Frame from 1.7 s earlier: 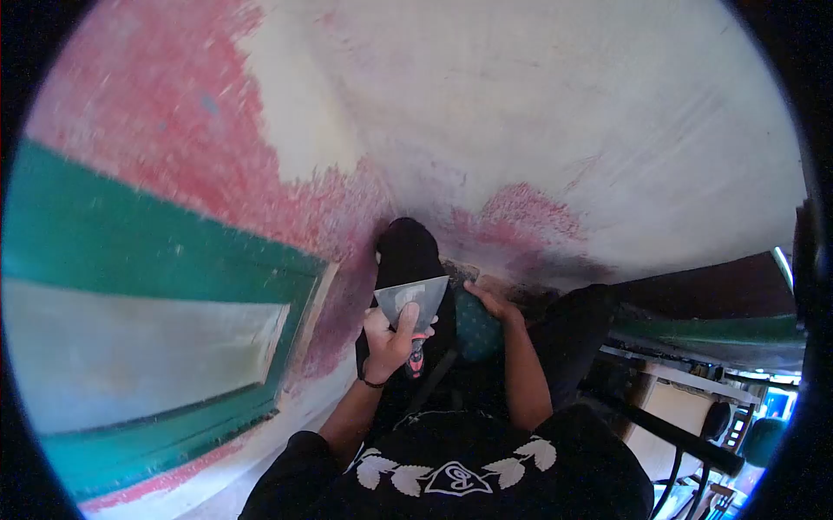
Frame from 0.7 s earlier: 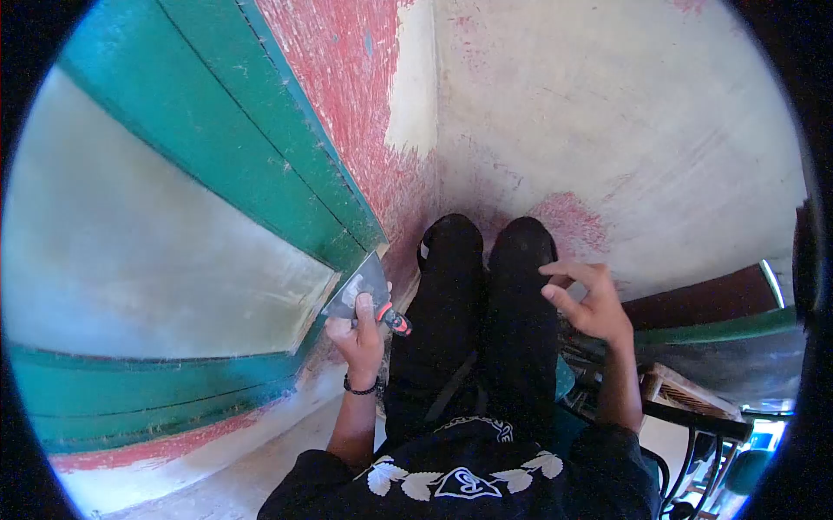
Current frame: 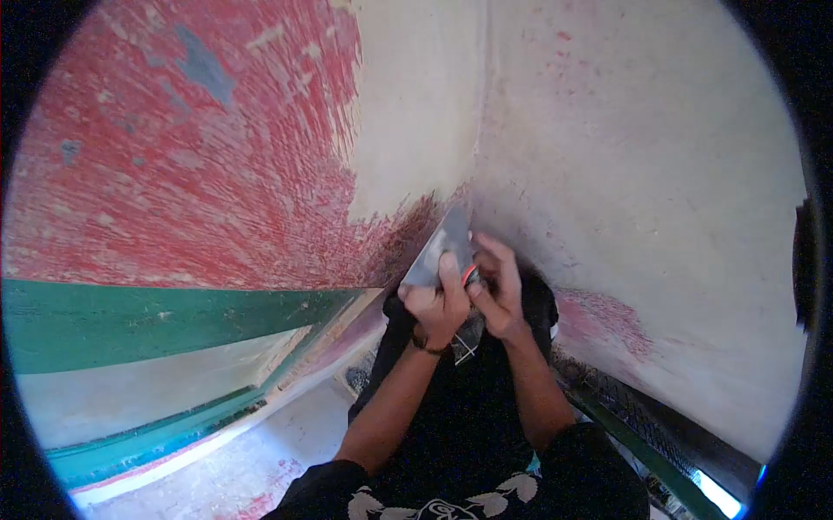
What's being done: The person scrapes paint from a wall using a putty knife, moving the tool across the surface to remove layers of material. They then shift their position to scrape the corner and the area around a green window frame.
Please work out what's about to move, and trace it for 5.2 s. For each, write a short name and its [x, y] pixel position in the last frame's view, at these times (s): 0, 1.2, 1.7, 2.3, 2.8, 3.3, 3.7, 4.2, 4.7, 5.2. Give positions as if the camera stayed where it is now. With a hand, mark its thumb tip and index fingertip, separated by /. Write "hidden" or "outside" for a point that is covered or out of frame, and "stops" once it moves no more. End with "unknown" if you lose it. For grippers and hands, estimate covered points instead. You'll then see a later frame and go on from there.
putty knife with red and black handle: [449, 256] [442, 254] [450, 248] [477, 244] [503, 293] [517, 287] [447, 374] [572, 322] [560, 301] [549, 287]
left hand: [446, 255]/[445, 242] [444, 247]/[448, 247] [450, 243]/[449, 237] [429, 272]/[433, 255] [395, 322]/[405, 314] [406, 316]/[407, 314] [378, 366]/[378, 372] [460, 333]/[463, 327] [496, 285]/[502, 291] [494, 290]/[498, 298]
right hand: [471, 284]/[481, 238] [459, 292]/[470, 262] [470, 290]/[476, 260] [486, 275]/[490, 276] [481, 333]/[488, 335] [495, 322]/[500, 318] [459, 405]/[465, 399] [565, 343]/[573, 341] [553, 328]/[560, 327] [548, 311]/[554, 317]

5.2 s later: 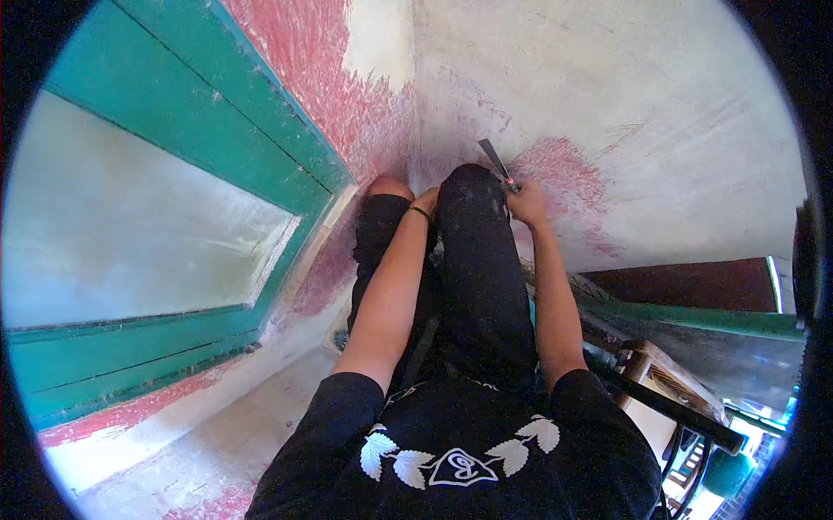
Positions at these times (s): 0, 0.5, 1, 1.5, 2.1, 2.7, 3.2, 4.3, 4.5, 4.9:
putty knife with red and black handle: [498, 166] [550, 160] [558, 162] [513, 179] [541, 257] [503, 161] [396, 147] [404, 132] [409, 132] [415, 129]
left hand: [454, 187]/[459, 197] [445, 173]/[445, 165] [461, 185]/[463, 174] [473, 224]/[480, 217] [472, 285]/[473, 276] [385, 179]/[394, 178] [405, 148]/[415, 149] [378, 153]/[378, 150] [356, 157]/[363, 159] [378, 230]/[392, 239]
right hand: [504, 186]/[511, 193] [518, 184]/[519, 193] [531, 178]/[531, 171] [512, 201]/[510, 186] [530, 286]/[532, 281] [510, 199]/[513, 152] [421, 173]/[418, 145] [420, 159]/[420, 129] [425, 157]/[424, 129] [432, 153]/[430, 125]

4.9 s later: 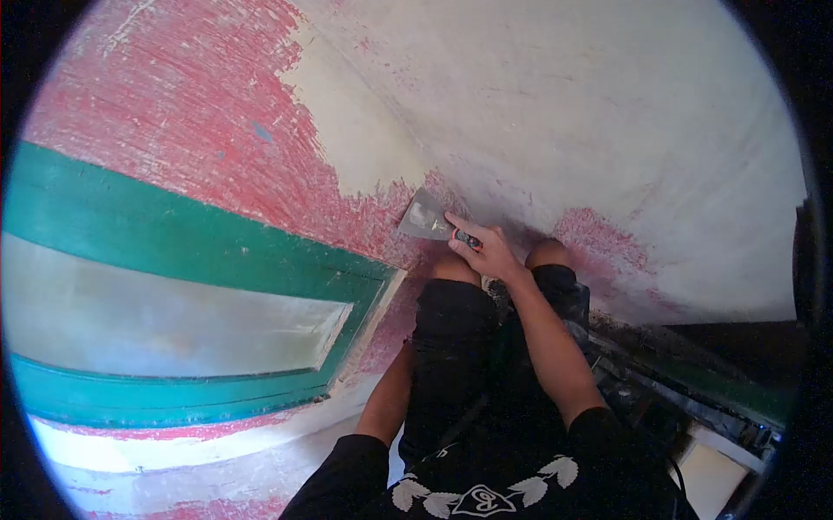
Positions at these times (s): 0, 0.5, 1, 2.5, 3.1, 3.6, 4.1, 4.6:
left hand: [435, 304]/[451, 309] [435, 297]/[452, 302] [432, 296]/[450, 302] [437, 304]/[455, 313] [440, 299]/[459, 309] [407, 282]/[415, 298] [438, 214]/[452, 210] [426, 216]/[446, 220]

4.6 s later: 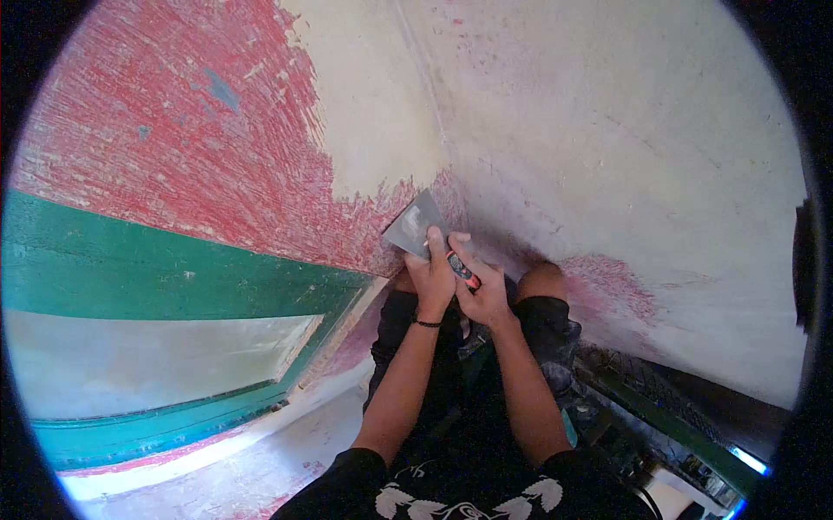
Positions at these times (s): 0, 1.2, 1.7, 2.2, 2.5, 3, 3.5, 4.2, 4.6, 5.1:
putty knife with red and black handle: [428, 238] [429, 231] [428, 235] [428, 235] [430, 235] [427, 228] [430, 235] [433, 234] [433, 212] [430, 230]
left hand: [431, 226]/[453, 233] [438, 223]/[444, 209] [437, 224]/[443, 206] [437, 228]/[439, 211] [436, 228]/[435, 212] [434, 219]/[430, 206] [437, 225]/[442, 209] [440, 223]/[444, 209] [441, 209]/[436, 197] [434, 220]/[438, 218]
right hand: [462, 272]/[453, 240] [455, 266]/[458, 234] [455, 271]/[455, 239] [459, 271]/[458, 243] [460, 271]/[459, 241] [456, 264]/[456, 231] [460, 268]/[458, 239] [460, 263]/[457, 235] [459, 246]/[459, 219] [457, 271]/[465, 242]

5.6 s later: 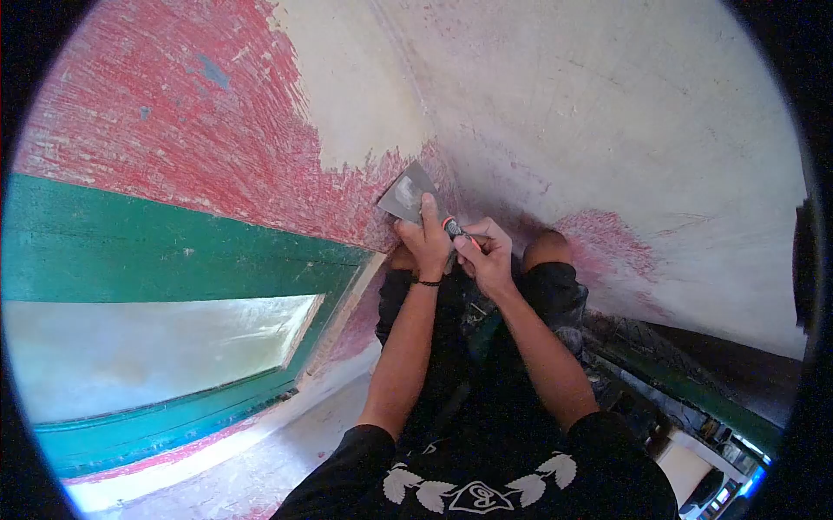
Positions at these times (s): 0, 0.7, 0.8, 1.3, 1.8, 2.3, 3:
putty knife with red and black handle: [423, 204] [425, 205] [426, 203] [429, 168] [430, 200] stops
left hand: [426, 196]/[428, 199] [425, 191]/[426, 194] [428, 191]/[427, 192] [433, 163]/[431, 165] [435, 191]/[443, 186] stops
right hand: [457, 239]/[461, 235] [461, 234]/[465, 231] [465, 233]/[470, 231] [456, 214]/[459, 213] [464, 221]/[465, 227] [461, 222]/[464, 226] [457, 219]/[463, 228]

